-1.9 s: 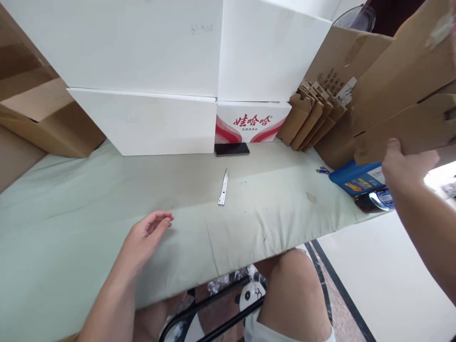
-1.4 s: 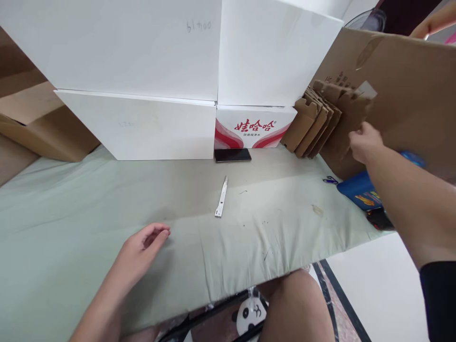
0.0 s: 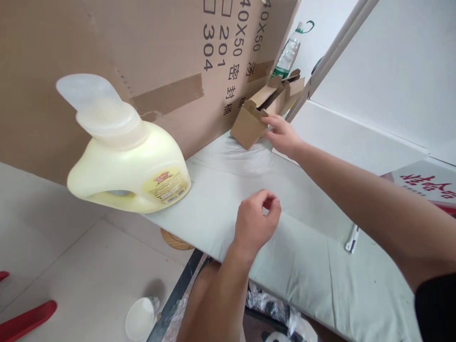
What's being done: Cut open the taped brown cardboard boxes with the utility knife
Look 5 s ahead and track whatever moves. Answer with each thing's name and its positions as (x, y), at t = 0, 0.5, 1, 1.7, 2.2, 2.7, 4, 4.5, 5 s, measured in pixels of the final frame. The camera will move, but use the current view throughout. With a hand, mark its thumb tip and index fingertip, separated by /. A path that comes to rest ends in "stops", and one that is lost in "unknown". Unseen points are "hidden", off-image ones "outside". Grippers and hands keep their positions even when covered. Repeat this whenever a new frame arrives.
silver utility knife: (352, 238) (352, 238) (352, 238) (352, 238) (352, 238) hidden (394, 242) outside outside
small brown cardboard box: (264, 110) (342, 232) outside (391, 240) (361, 234) (395, 210) (418, 244) (434, 256) (439, 263)
left hand: (275, 200)/(277, 206) (300, 193)/(284, 167) (336, 206)/(307, 194) (323, 213)/(317, 191) (328, 217)/(315, 198) (301, 198)/(283, 186) (355, 259)/(347, 232) (369, 274)/(363, 246) (392, 294)/(380, 259)
right hand: (263, 134)/(257, 121) outside outside (387, 271)/(420, 260) (411, 260)/(381, 232) (448, 300)/(417, 244) (421, 260)/(401, 246) outside outside

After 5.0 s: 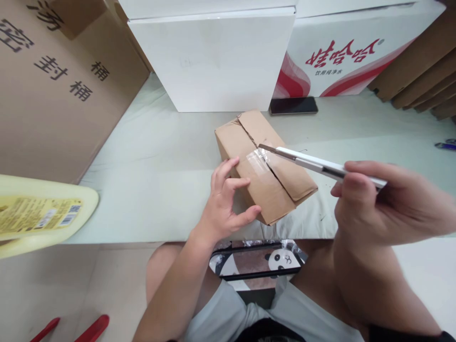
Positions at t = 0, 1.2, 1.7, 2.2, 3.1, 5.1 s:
silver utility knife: (321, 165) (310, 166) (312, 143) (314, 128) (284, 151) (284, 151)
small brown cardboard box: (264, 166) (263, 167) (261, 166) (223, 160) (221, 154) (247, 254)
left hand: (260, 209)/(249, 184) (259, 208)/(248, 183) (260, 208)/(246, 181) (206, 178)/(195, 171) (219, 179)/(204, 164) unknown

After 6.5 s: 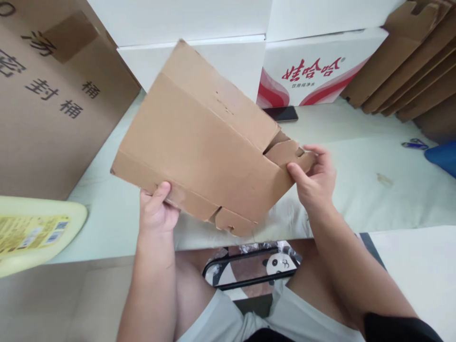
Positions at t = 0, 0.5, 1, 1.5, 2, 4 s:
small brown cardboard box: (207, 147) (389, 101) (431, 79) (426, 64) (385, 47) hidden
small brown cardboard box: hidden (109, 55) (109, 55) (109, 55) (109, 55) (184, 206)
left hand: (167, 180)/(166, 169) (183, 176)/(186, 179) (180, 177)/(184, 182) (183, 176)/(186, 182) (182, 176)/(186, 181) (115, 183)/(133, 171)
right hand: (286, 161)/(297, 146) (392, 164)/(420, 163) (441, 113)/(447, 107) (430, 99)/(438, 94) (407, 53)/(407, 57) (243, 211)/(235, 221)

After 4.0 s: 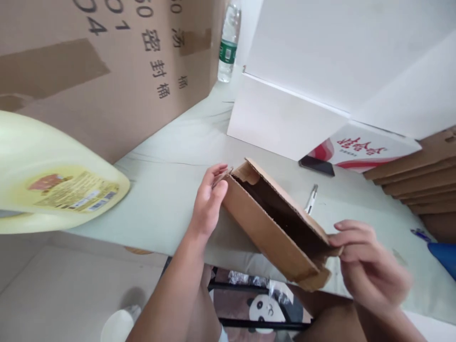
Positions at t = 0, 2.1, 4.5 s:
silver utility knife: (311, 199) (311, 199) (389, 247)
small brown cardboard box: (276, 223) (332, 209) (337, 211)
left hand: (220, 177)/(222, 169) (269, 207)/(259, 197) (312, 225)/(312, 208)
right hand: (333, 248)/(338, 257) (351, 231)/(333, 219) (377, 245)/(375, 245)

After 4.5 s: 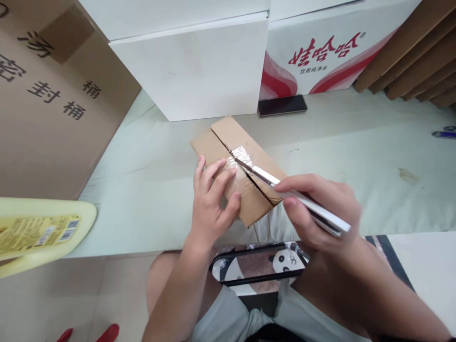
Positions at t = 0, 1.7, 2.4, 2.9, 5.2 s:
silver utility knife: (294, 196) (280, 148) stops
small brown cardboard box: (241, 171) (218, 168) (234, 164) (240, 161) outside
left hand: (237, 192)/(237, 172) (151, 189)/(183, 182) (177, 177)/(187, 167) (201, 186)/(164, 155) (175, 175)/(181, 177)
right hand: (283, 197)/(275, 199) (262, 190)/(261, 154) (280, 167)/(288, 141) (285, 165)/(285, 139) outside/(393, 141)

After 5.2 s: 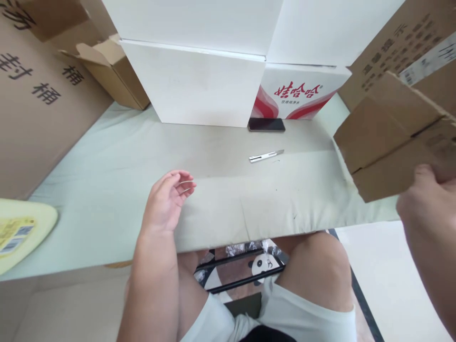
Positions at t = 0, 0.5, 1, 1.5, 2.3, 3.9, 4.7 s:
small brown cardboard box: (395, 138) (341, 108) stops
small brown cardboard box: (115, 74) (115, 74) (115, 74) (100, 75) (120, 75) (202, 156) (206, 193)
left hand: (181, 173)/(183, 176) (153, 175)/(159, 179) (75, 190)/(96, 193) (27, 212)/(47, 214) (37, 197)/(60, 205) unknown
right hand: (373, 166)/(344, 157) (299, 162)/(306, 167) (142, 124)/(137, 119) (107, 105)/(99, 98) (106, 88)/(103, 80) (253, 200)/(238, 198) (255, 207)/(239, 197)

